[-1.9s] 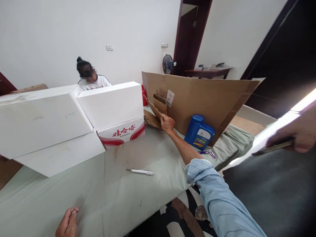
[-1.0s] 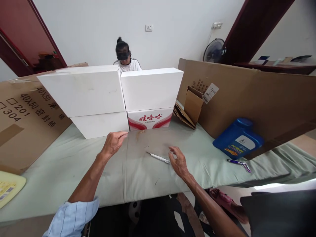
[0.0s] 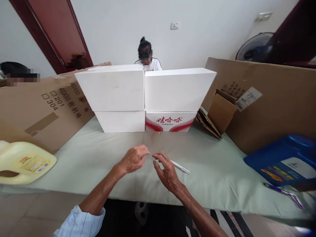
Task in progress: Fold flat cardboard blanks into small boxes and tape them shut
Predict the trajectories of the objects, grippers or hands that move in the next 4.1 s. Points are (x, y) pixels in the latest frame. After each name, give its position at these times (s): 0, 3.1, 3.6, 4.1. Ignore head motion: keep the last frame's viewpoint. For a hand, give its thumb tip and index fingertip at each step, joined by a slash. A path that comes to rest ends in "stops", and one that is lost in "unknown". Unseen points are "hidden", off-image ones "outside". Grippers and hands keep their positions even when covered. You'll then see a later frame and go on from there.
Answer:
small brown cardboard box: hidden hidden (79, 131) (85, 158)

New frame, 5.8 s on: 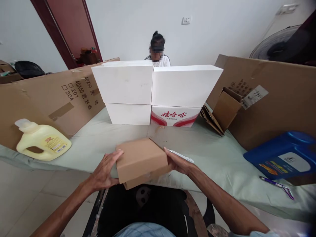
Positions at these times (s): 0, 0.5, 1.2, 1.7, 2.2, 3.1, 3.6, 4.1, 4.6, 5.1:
white utility knife: (182, 156) (179, 153) (176, 149) (148, 135) (130, 136) (138, 132) (171, 125) (176, 139) (182, 155) (182, 155)
small brown cardboard box: (143, 162) (140, 146) (136, 146) (136, 146) (135, 146) (137, 148) (135, 147) stops
left hand: (121, 175)/(124, 152) (119, 158)/(113, 136) (118, 153)/(111, 142) (120, 154)/(113, 142) (120, 154)/(114, 140) (119, 153)/(113, 142) (118, 153)/(114, 140) (120, 146)/(119, 140) (124, 142)/(123, 135) (131, 140)/(133, 141)
right hand: (161, 147)/(154, 155) (161, 139)/(153, 151) (177, 151)/(179, 155) (147, 135)/(148, 139) (133, 135)/(137, 138) (144, 125)/(146, 130) (173, 128)/(173, 131) (168, 142)/(165, 138) (144, 142)/(144, 137) (144, 143)/(143, 139)

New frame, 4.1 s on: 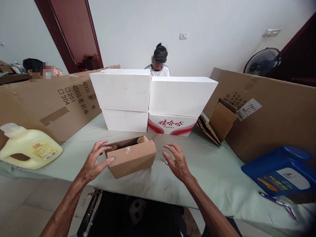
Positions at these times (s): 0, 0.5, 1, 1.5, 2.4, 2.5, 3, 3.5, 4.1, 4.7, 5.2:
white utility knife: (173, 151) (178, 167) stops
small brown cardboard box: (131, 157) (128, 156) (128, 156) (127, 156) (128, 156) (128, 156) (128, 156) (129, 157) (127, 162) (126, 163) (128, 160)
left hand: (113, 156)/(113, 149) (117, 152)/(117, 144) (124, 150)/(127, 151) (122, 149)/(124, 153) (128, 150)/(131, 152) (127, 150)/(131, 152) (126, 149)/(129, 153) (121, 147)/(125, 152) (116, 155)/(123, 154) (114, 151)/(120, 155) (113, 156)/(113, 152)
right hand: (164, 152)/(161, 148) (139, 152)/(139, 147) (139, 153)/(138, 148) (138, 153)/(138, 150) (137, 154)/(139, 151) (138, 154)/(139, 151) (138, 155)/(139, 151) (138, 156)/(139, 153) (140, 159)/(137, 152) (139, 163)/(137, 156) (135, 185)/(133, 178)

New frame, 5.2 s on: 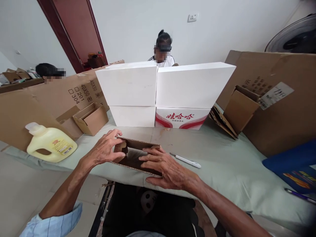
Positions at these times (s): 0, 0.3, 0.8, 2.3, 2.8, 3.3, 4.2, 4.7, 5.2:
small brown cardboard box: (137, 155) (139, 149) (141, 147) (140, 145) (300, 97) (237, 111) (228, 118) (224, 122) (224, 122)
left hand: (123, 152)/(122, 147) (131, 154)/(134, 157) (117, 150)/(119, 144) (122, 147)/(117, 143) unknown
right hand: (145, 179)/(143, 172) (149, 169)/(150, 163) (155, 154)/(161, 150) (170, 171)/(177, 178) (263, 131)/(253, 144) (232, 131)/(238, 131) (229, 128)/(231, 130) (187, 167)/(186, 162) unknown

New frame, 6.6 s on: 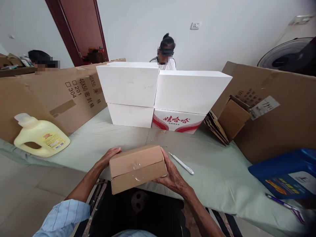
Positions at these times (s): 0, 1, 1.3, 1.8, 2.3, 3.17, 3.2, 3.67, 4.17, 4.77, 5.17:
white utility knife: (182, 164) (182, 164) (177, 160) (178, 147) (140, 153) (133, 148) (133, 148) (135, 146) (170, 137) (159, 148) (138, 153)
small brown cardboard box: (138, 169) (128, 156) (129, 155) (127, 156) (122, 157) (119, 157) (119, 157) (123, 158) (125, 159) (132, 159) (123, 159)
right hand: (151, 179)/(159, 147) (149, 165)/(148, 159) (173, 162)/(173, 159) (179, 153)/(176, 155) (141, 150)/(148, 158) (134, 143)/(144, 149) (134, 143)/(144, 149) (139, 141)/(149, 145) (172, 136)/(177, 142) (163, 151)/(160, 156) (139, 150)/(147, 157)

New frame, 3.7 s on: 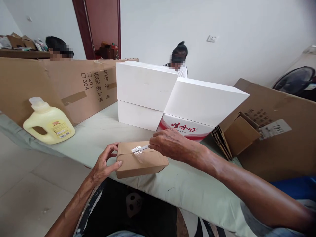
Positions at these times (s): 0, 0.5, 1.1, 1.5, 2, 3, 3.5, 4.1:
white utility knife: (144, 148) (181, 144) (169, 154) (146, 154) (142, 152) (143, 153) (151, 153) (184, 161)
left hand: (121, 160)/(117, 152) (121, 159)/(118, 152) (123, 162)/(120, 155) (123, 161)/(121, 154) (123, 162)/(122, 153) (123, 161)/(122, 154) (129, 168)/(126, 153) (129, 166)/(126, 152)
right hand: (152, 144)/(160, 149) (185, 144)/(187, 151) (174, 158)/(169, 162) (151, 153)/(157, 161) (148, 150)/(155, 157) (153, 151)/(158, 158) (162, 151)/(165, 160) (191, 165)/(189, 170)

